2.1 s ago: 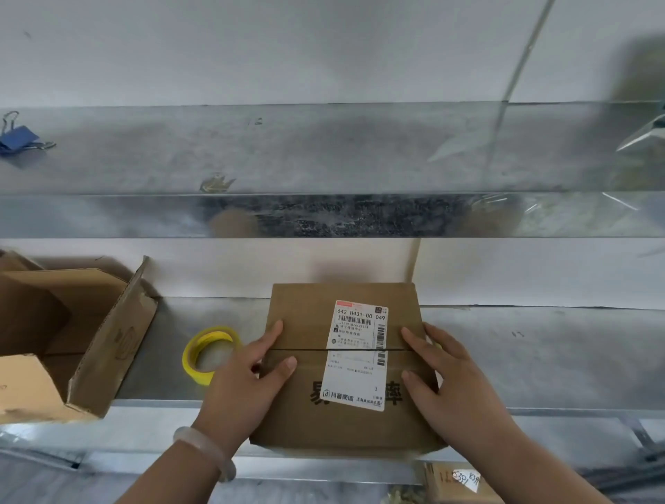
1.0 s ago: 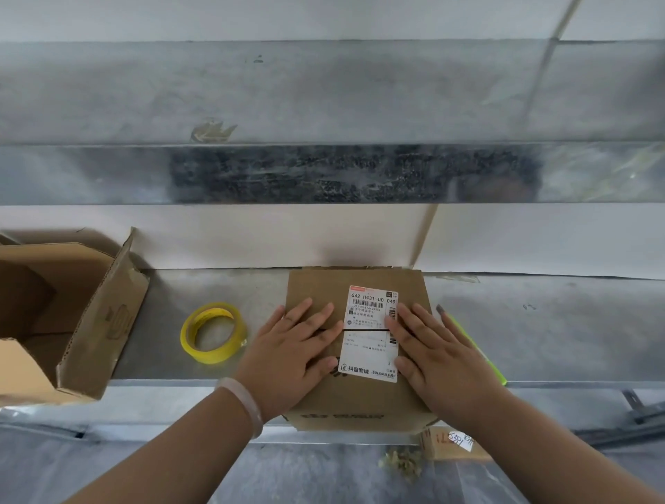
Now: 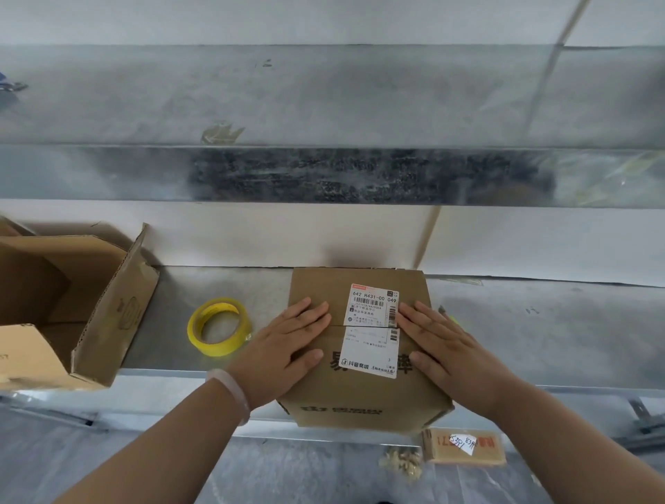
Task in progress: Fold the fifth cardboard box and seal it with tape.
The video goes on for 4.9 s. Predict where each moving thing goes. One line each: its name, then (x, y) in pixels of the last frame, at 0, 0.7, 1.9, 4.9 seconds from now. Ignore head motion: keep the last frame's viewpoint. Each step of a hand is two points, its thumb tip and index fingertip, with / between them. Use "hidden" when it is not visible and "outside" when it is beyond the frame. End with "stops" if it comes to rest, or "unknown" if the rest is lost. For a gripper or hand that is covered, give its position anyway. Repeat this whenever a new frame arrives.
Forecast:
yellow tape roll: (219, 327) (219, 327) (245, 303) (235, 260)
left hand: (323, 347)/(330, 311) (313, 347)/(306, 308) (237, 332)/(244, 312) (244, 232)/(223, 230)
right hand: (415, 350)/(394, 312) (409, 353)/(394, 309) (280, 310)/(280, 277) (438, 337)/(443, 336)

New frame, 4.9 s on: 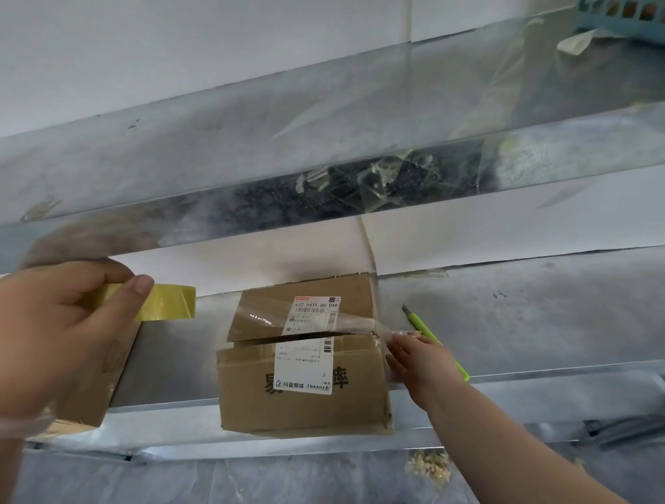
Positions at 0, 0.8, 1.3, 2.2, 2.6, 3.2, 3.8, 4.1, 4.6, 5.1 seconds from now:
cardboard box with white shipping label: (306, 358) (306, 358) (298, 359) (303, 358) (303, 357) (312, 355) (310, 356) (316, 351) stops
yellow tape roll: (146, 301) (151, 301) (151, 300) (150, 319) (162, 340) (178, 339) (186, 344) (185, 347) (185, 347) (175, 356)
left hand: (126, 279)/(125, 277) (140, 277)/(140, 279) (138, 273)/(146, 283) (142, 298)/(141, 318) (158, 320)/(146, 345) (179, 326)/(173, 340) (186, 330)/(178, 349) (187, 333)/(176, 352) (187, 333)/(178, 351) (167, 337)/(193, 346)
right hand: (391, 339)/(396, 337) (377, 337)/(404, 334) (347, 351)/(360, 292) (349, 350)/(340, 313) (350, 347)/(334, 321) (343, 363)/(353, 331) (313, 360)/(338, 325) (307, 372)/(298, 333) (245, 379)/(274, 333) (245, 376)/(264, 334)

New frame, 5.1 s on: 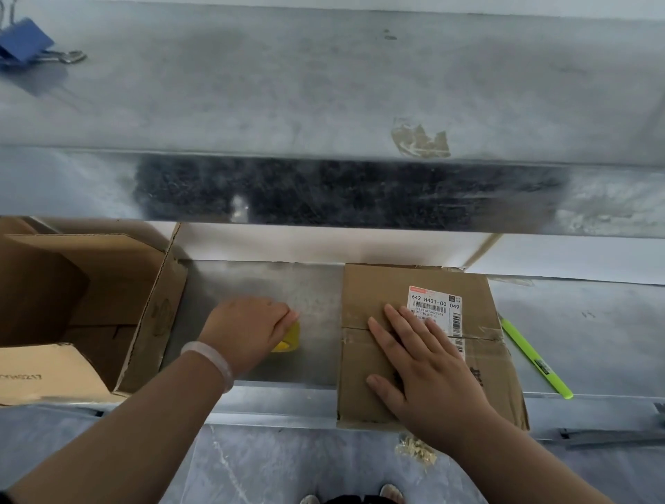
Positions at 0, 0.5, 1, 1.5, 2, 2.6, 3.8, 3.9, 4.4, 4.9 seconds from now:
yellow tape roll: (279, 335) (275, 342) hidden hidden hidden (312, 334) (297, 341) (299, 341) (285, 302) (268, 313)
green utility knife: (535, 357) (535, 357) (535, 357) (535, 357) (524, 347) (469, 368) (314, 352) (317, 353) (347, 352) (558, 357)
left hand: (289, 314)/(283, 322) (303, 322)/(299, 305) (322, 357)/(330, 337) (335, 329)/(329, 332) (336, 331)/(333, 330) (331, 336)/(322, 335) (319, 321)/(316, 327) (317, 321)/(316, 327) (299, 297)/(296, 299) (277, 349)/(300, 323)
right hand: (371, 370)/(376, 323) (371, 370)/(376, 324) (372, 370)/(378, 323) (423, 350)/(419, 314) (539, 364)/(539, 364) (462, 410)/(475, 387) (319, 401)/(332, 334) (322, 406)/(333, 343) (360, 403)/(355, 344) (567, 384)/(563, 362)

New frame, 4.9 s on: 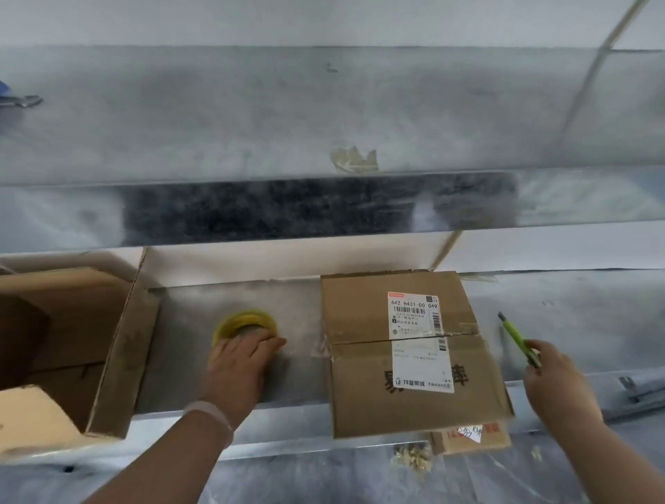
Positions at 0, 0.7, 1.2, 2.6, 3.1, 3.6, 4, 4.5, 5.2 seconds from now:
cardboard box with white shipping label: (409, 353) (408, 355) (405, 355) (407, 359) (402, 380) (431, 374) (472, 394) (418, 339) (427, 347)
green utility knife: (523, 344) (540, 350) stops
left hand: (257, 370)/(279, 341) (348, 343)/(321, 318) (345, 328)/(350, 331) (368, 396)/(329, 349) (366, 427)/(320, 383) (388, 438)/(354, 400) (374, 431)/(292, 316) (369, 368)/(329, 290) (388, 388)/(356, 298)
right hand: (534, 369)/(529, 349) (459, 333)/(466, 307) (448, 318)/(460, 304) (405, 267)/(396, 252) (497, 341)/(483, 343) (516, 422)/(552, 367) (572, 425)/(578, 334) (476, 353)/(466, 296) (485, 390)/(490, 284)

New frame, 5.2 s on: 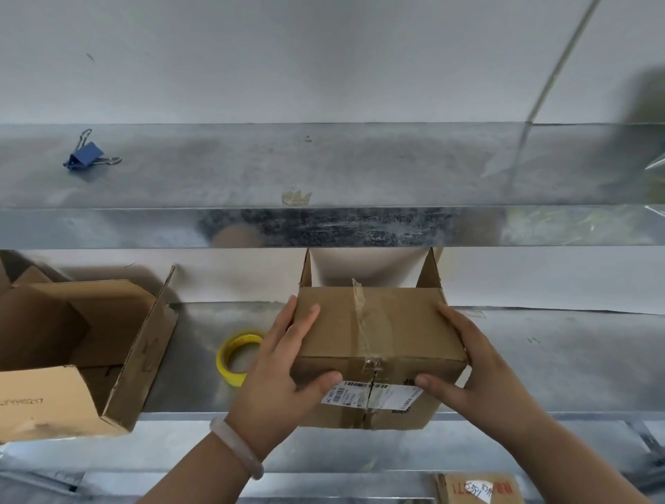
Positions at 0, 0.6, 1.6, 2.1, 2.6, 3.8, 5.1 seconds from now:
yellow tape roll: (244, 358) (244, 358) (244, 358) (243, 354) (229, 325) (197, 332) (237, 374)
left hand: (340, 381)/(320, 306) (315, 308)/(311, 281) (282, 298)/(278, 280) (238, 382)/(245, 372) (219, 356)/(233, 338) (216, 347)/(207, 323) (266, 374)/(276, 343)
right hand: (422, 388)/(438, 304) (428, 309)/(430, 277) (434, 297)/(439, 263) (438, 321)/(432, 272) (271, 337)/(267, 298) (481, 291)/(481, 312) (530, 360)/(529, 371)

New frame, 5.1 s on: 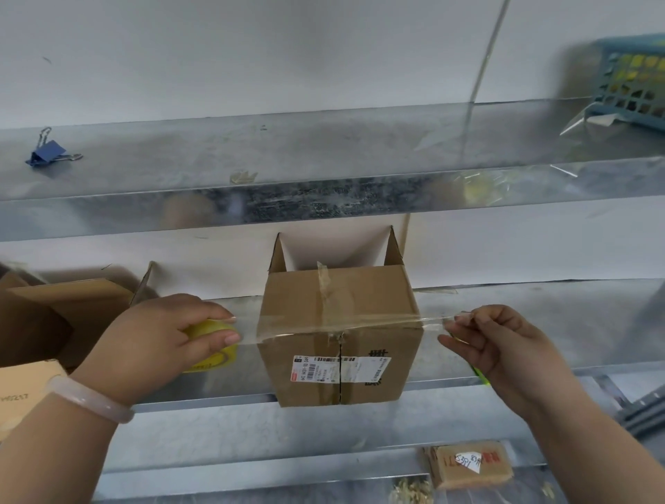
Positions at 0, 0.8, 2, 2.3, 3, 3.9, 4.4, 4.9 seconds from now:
yellow tape roll: (206, 346) (220, 347) (208, 347) (207, 345) (195, 346) (237, 338) (234, 349) (217, 360)
green utility knife: (478, 371) (478, 371) (478, 371) (478, 371) (478, 371) (478, 371) (462, 342) (366, 351)
left hand: (230, 342)/(241, 317) (245, 341)/(253, 325) (236, 348)/(242, 309) (241, 352)/(237, 319) (221, 355)/(235, 324) (251, 339)/(255, 349) (245, 345)/(247, 354) (242, 345)/(246, 353)
right hand: (473, 315)/(473, 325) (423, 338)/(415, 341) (335, 332)/(325, 320) (333, 332)/(325, 320) (332, 333)/(325, 321) (427, 331)/(429, 294) (474, 368)/(472, 367) (380, 392)/(364, 363)

